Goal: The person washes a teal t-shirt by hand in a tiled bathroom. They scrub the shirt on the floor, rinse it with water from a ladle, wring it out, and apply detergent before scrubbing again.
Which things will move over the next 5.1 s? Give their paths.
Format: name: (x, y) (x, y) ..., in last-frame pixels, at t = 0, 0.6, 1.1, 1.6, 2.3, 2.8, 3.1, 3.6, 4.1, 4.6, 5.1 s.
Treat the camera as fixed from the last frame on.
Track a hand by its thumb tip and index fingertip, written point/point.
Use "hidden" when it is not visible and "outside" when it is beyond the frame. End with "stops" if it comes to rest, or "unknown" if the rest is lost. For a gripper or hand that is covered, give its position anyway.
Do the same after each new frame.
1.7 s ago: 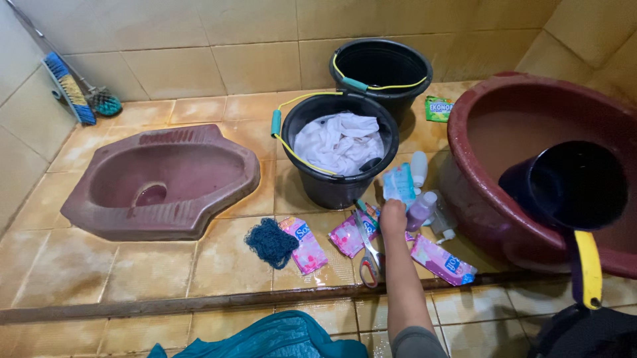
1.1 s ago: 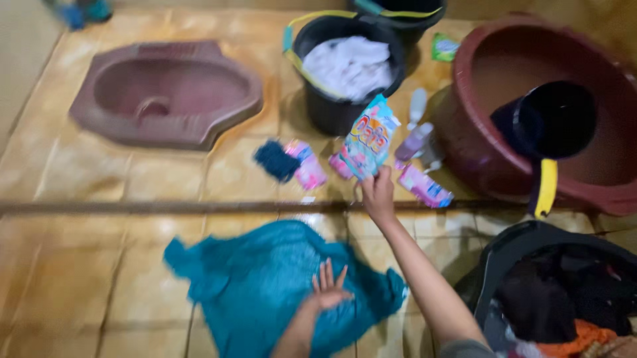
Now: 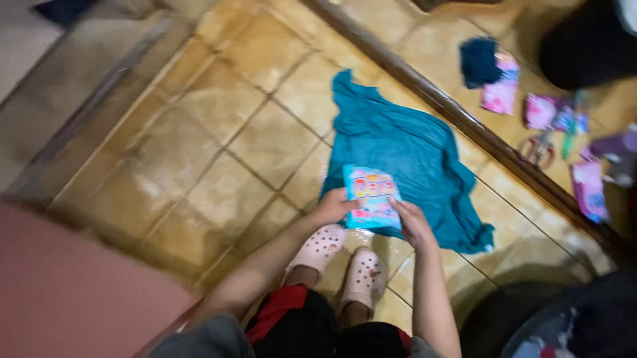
light blue Daia detergent packet: (372, 198) (382, 192) (385, 189) (384, 202) (376, 205) (391, 187) (420, 176) (457, 195) (458, 192) (460, 197) (459, 205)
left hand: (359, 205)/(362, 199) (368, 201)/(367, 200) (369, 200)/(364, 211) (367, 211)/(364, 224) (369, 207)/(370, 217) (385, 194)/(390, 203) (374, 213)/(377, 214) (380, 231)/(381, 230) (387, 244)/(387, 240) (383, 250)/(382, 247) (383, 253)/(381, 250)
right hand: (390, 202)/(381, 204) (389, 201)/(384, 201) (386, 200)/(385, 198) (391, 205)/(387, 205) (397, 203)/(383, 208) (407, 207)/(406, 192) (434, 196)/(436, 189) (456, 217)/(455, 208) (467, 213)/(473, 208) (469, 216)/(471, 207) (458, 224)/(455, 220)

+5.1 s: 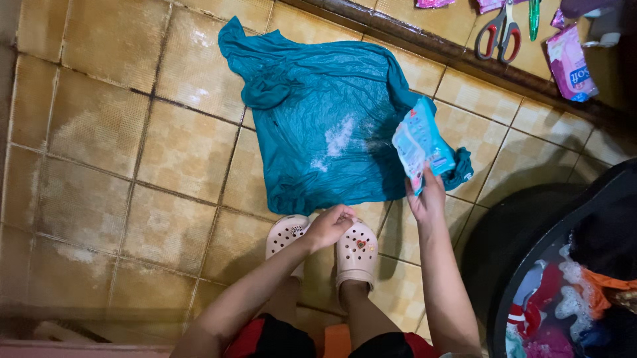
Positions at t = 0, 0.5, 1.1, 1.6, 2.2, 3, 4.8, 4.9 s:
teal t-shirt: (326, 120) (326, 120) (355, 121) (317, 121) (338, 128) (317, 124) (319, 137) (320, 133)
light blue Daia detergent packet: (423, 144) (503, 121) (513, 94) stops
left hand: (354, 222)/(353, 217) (345, 226)/(345, 220) (317, 189)/(310, 173) (250, 223)/(241, 201) (283, 219)/(267, 192) (301, 212)/(278, 168) (294, 219)/(271, 163) (293, 219)/(272, 162)
right hand: (426, 165)/(423, 159) (480, 136)/(468, 134) (455, 167)/(473, 158) (285, 190)/(285, 168) (466, 173)/(481, 173) (299, 180)/(303, 166) (396, 167)/(406, 165) (321, 180)/(325, 179)

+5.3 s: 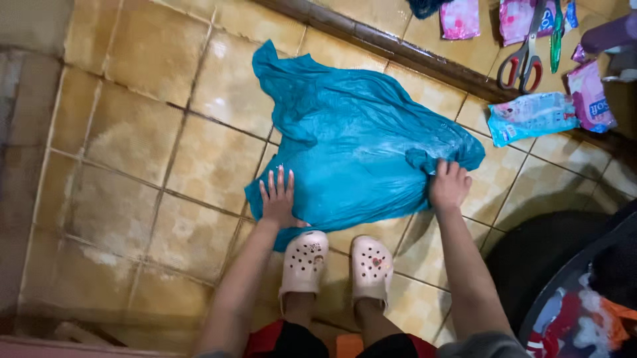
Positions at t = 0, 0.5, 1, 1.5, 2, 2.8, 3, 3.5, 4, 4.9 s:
teal t-shirt: (353, 147) (330, 135) (364, 150) (360, 153) (328, 158) (314, 157) (331, 162) (310, 159) (316, 158) (317, 160)
left hand: (307, 224)/(287, 168) (306, 223)/(287, 167) (314, 199)/(289, 158) (276, 160)/(275, 157) (316, 205)/(304, 173) (308, 224)/(281, 171) stops
right hand: (433, 168)/(438, 160) (368, 156)/(368, 146) (467, 172)/(505, 167) (481, 187)/(480, 190) (335, 211)/(339, 191) (312, 189)/(303, 174) (407, 162)/(408, 148) (337, 206)/(334, 199) (304, 214)/(309, 207) (343, 164)/(347, 159)

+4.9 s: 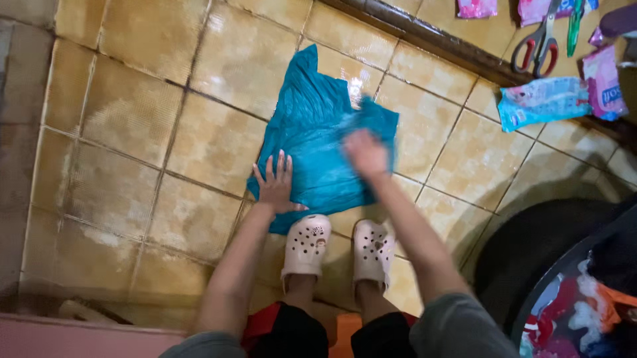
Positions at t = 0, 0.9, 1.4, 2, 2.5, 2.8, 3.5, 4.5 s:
teal t-shirt: (320, 147) (341, 154) (317, 148) (319, 147) (343, 155) (318, 142) (340, 161) (343, 174)
left hand: (306, 212)/(286, 160) (303, 213)/(285, 160) (300, 214)/(285, 160) (301, 213)/(290, 161) (312, 204)/(286, 160) (312, 196)/(308, 172) (298, 152)/(286, 155) (323, 208)/(311, 212)
right hand: (347, 152)/(351, 146) (426, 146)/(438, 146) (337, 172)/(342, 166) (297, 188)/(298, 173) (426, 146)/(444, 150) (312, 156)/(309, 139) (386, 153)/(396, 147) (308, 188)/(308, 180)

